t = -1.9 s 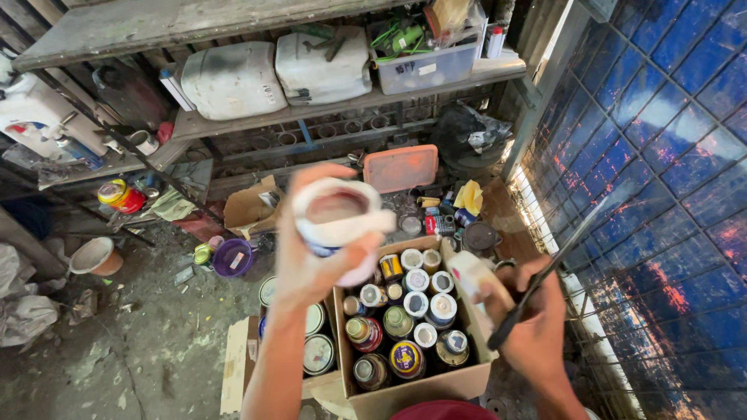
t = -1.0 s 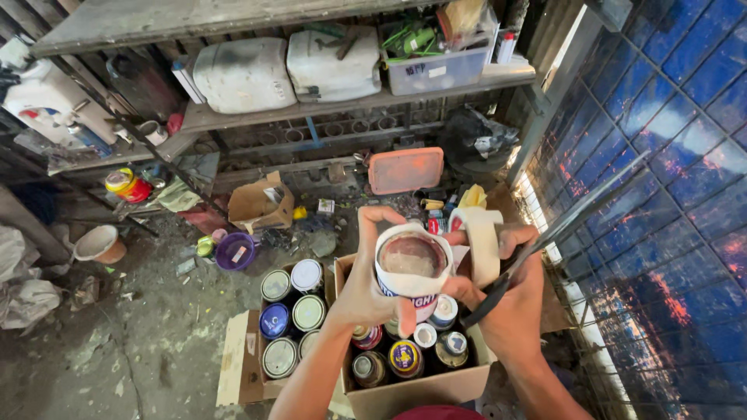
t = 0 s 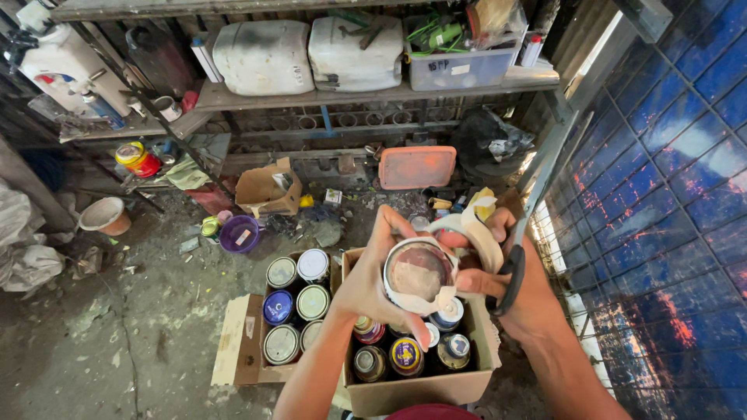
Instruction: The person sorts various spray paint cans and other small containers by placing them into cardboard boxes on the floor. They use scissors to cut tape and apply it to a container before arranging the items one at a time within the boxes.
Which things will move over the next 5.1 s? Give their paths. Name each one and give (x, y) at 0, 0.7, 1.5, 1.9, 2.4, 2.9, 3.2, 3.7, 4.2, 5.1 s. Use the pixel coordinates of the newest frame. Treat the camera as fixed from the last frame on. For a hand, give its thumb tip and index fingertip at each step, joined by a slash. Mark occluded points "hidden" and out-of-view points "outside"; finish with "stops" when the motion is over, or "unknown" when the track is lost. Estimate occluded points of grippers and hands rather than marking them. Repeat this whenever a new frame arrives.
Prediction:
white BRIGHT can with taped rim: (417, 274) (418, 275) (417, 267) (415, 271) (417, 288) (424, 293) (415, 298) (430, 291) (430, 296) (449, 322)
roll of masking tape: (469, 239) (467, 245) (469, 248) (467, 255) (470, 263) (476, 267) (468, 269) (483, 274) (490, 283) (509, 301)
black-handled scissors: (526, 222) (521, 225) (520, 223) (515, 229) (519, 238) (523, 237) (510, 240) (528, 239) (537, 261) (567, 273)
left hand: (415, 342)/(409, 242) (442, 325)/(410, 239) (426, 307)/(419, 234) (424, 312)/(420, 242) (445, 332)/(417, 255) (439, 334)/(428, 259) (433, 339)/(419, 262) (431, 333)/(428, 259) (444, 340)/(433, 261) (460, 366)/(452, 289)
right hand: (461, 279)/(494, 240) (447, 272)/(488, 243) (452, 264)/(492, 238) (454, 269)/(486, 248) (464, 286)/(489, 261) (465, 294)/(498, 262) (457, 299)/(487, 271) (474, 298)/(501, 267) (472, 310)/(506, 281) (508, 310)/(534, 293)

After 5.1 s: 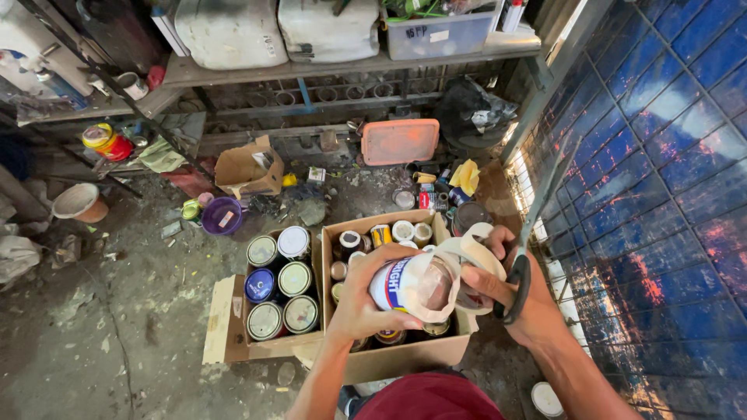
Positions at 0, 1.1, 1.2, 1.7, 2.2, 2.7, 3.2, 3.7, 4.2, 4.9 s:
white BRIGHT can with taped rim: (413, 286) (459, 270) (457, 272) (454, 260) (458, 266) (431, 280) (398, 298) (379, 311) (372, 313) (390, 310)
roll of masking tape: (472, 264) (520, 251) (517, 251) (505, 234) (501, 226) (464, 231) (445, 247) (421, 252) (409, 266) (406, 248)
black-handled scissors: (528, 233) (574, 211) (569, 214) (549, 192) (539, 197) (499, 191) (485, 233) (453, 228) (464, 269) (436, 231)
left hand: (422, 327)/(417, 255) (473, 311)/(459, 239) (478, 311)/(460, 238) (472, 298)/(456, 231) (475, 301)/(464, 240) (441, 315)/(439, 255) (401, 332)/(404, 267) (382, 350)/(391, 280) (369, 354)/(386, 286) (383, 343)/(402, 291)
right hand: (469, 272)/(497, 255) (509, 273)/(542, 243) (503, 270)/(536, 243) (507, 234)/(526, 223) (490, 260)/(526, 227) (462, 243)/(487, 227) (429, 280)/(470, 249) (402, 285)/(442, 250) (391, 295)/(434, 276) (392, 283)/(425, 249)

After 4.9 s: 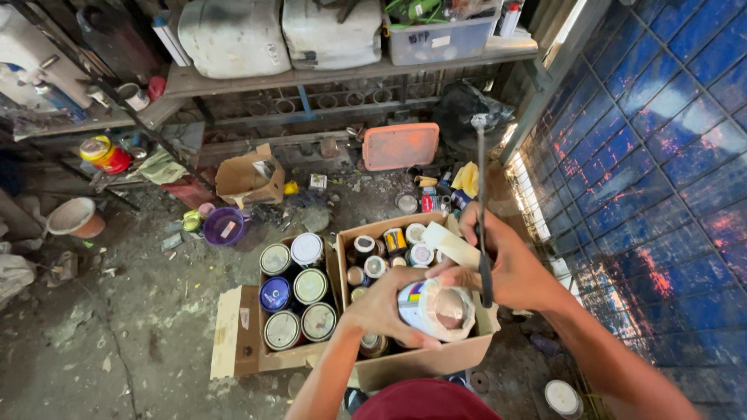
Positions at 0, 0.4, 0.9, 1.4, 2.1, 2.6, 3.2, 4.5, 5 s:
white BRIGHT can with taped rim: (435, 309) (440, 304) (439, 296) (442, 291) (440, 299) (440, 287) (441, 307) (412, 291) (386, 254)
roll of masking tape: (452, 246) (463, 250) (469, 248) (463, 232) (454, 243) (465, 239) (452, 247) (439, 242) (458, 237)
black-handled scissors: (482, 228) (504, 233) (511, 227) (503, 219) (489, 229) (493, 221) (485, 242) (453, 244) (480, 223)
left hand: (429, 343)/(441, 291) (434, 346)/(454, 274) (430, 331)/(447, 267) (433, 328)/(453, 278) (422, 331)/(444, 282) (427, 319)/(446, 272) (418, 327)/(443, 281) (415, 315)/(408, 268) (402, 257)/(379, 240)
right hand: (441, 281)/(471, 246) (457, 285)/(489, 254) (464, 281)/(494, 250) (459, 270)/(488, 238) (455, 279)/(479, 243) (463, 264)/(488, 238) (447, 280)/(475, 243) (429, 264)/(445, 238) (451, 243)/(470, 234)

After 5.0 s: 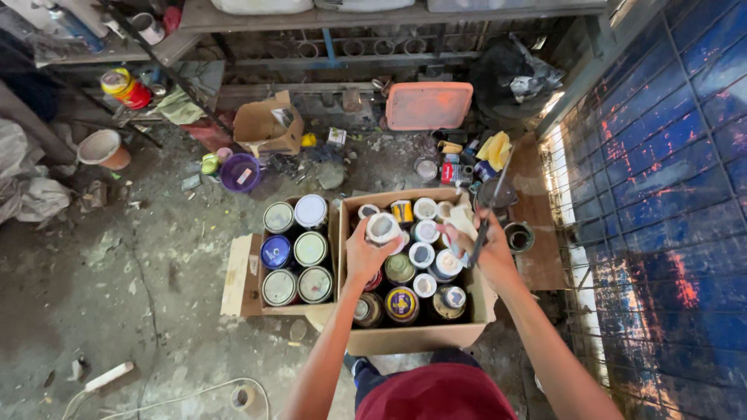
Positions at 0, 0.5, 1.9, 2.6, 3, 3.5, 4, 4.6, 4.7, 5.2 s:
white BRIGHT can with taped rim: (385, 231) (408, 213) (410, 214) (404, 217) stops
roll of masking tape: (461, 228) (517, 253) (503, 248) (464, 253) (409, 260) (398, 263) hidden hidden hidden hidden
black-handled scissors: (488, 216) (547, 236) (525, 230) (484, 228) (431, 243) hidden hidden hidden hidden hidden
empty cardboard box with hinged lid: (243, 276) (243, 276) (243, 276) (243, 276) (243, 276) (243, 276) (243, 276) (263, 273) (262, 266) (224, 272)
left hand: (401, 238)/(379, 217) (418, 223)/(401, 204) (418, 233)/(412, 209) (414, 230)/(410, 204) (332, 275)/(330, 266) (214, 291)/(210, 303) (238, 275)/(256, 280) (270, 298)/(278, 298) (270, 293)/(275, 294) (221, 286)/(220, 287)
right hand: (452, 233)/(475, 226) (510, 253)/(519, 244) (497, 243)/(513, 243) (459, 244)/(472, 243) (409, 254)/(421, 250) (371, 271)/(375, 268) (353, 289)/(358, 287) (353, 287)/(358, 284) (352, 292)/(357, 288) (349, 280)/(356, 277)

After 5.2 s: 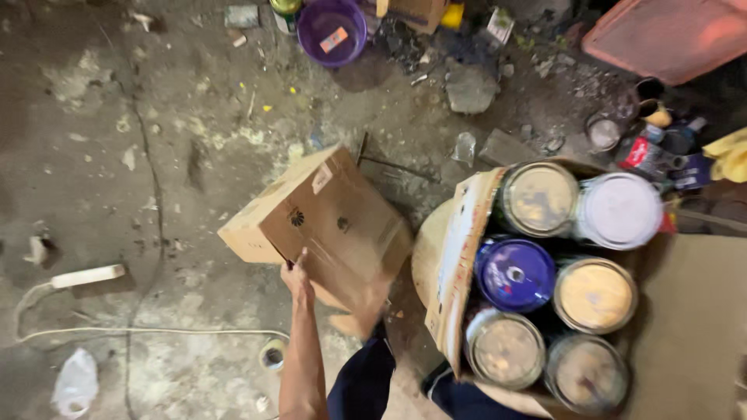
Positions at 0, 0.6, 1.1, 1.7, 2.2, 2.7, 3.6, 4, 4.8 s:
empty cardboard box with hinged lid: (321, 236) outside outside outside outside (600, 418) outside (598, 385) outside
left hand: (304, 247)/(299, 245) outside (522, 371)/(516, 364) outside/(453, 419) outside outside outside outside outside
right hand: (553, 374)/(570, 377) outside outside outside outside outside outside outside outside

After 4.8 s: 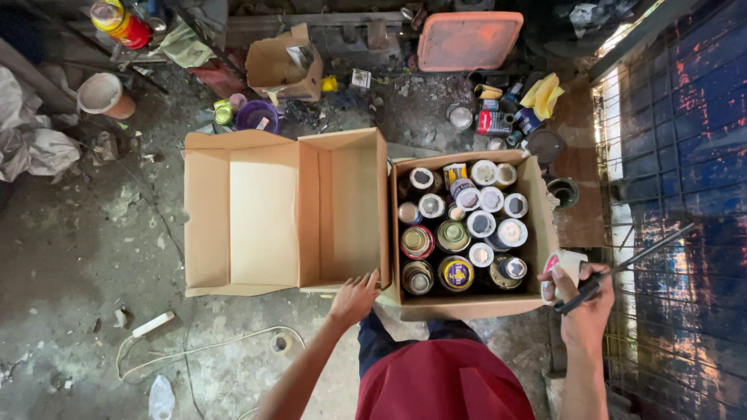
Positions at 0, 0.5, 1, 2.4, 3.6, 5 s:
roll of masking tape: (561, 273) (527, 265) (489, 257) (457, 270) (451, 273) hidden
black-handled scissors: (619, 270) (554, 280) (470, 246) (441, 255) (445, 253) hidden
small blue can with white top: (481, 254) (481, 254) (481, 254) (481, 254) (481, 254) (429, 241)
right hand: (558, 271)/(582, 275) (531, 273)/(550, 266) (478, 271)/(490, 249) (437, 277)/(453, 263) (459, 280)/(461, 273) (428, 259)/(442, 225)

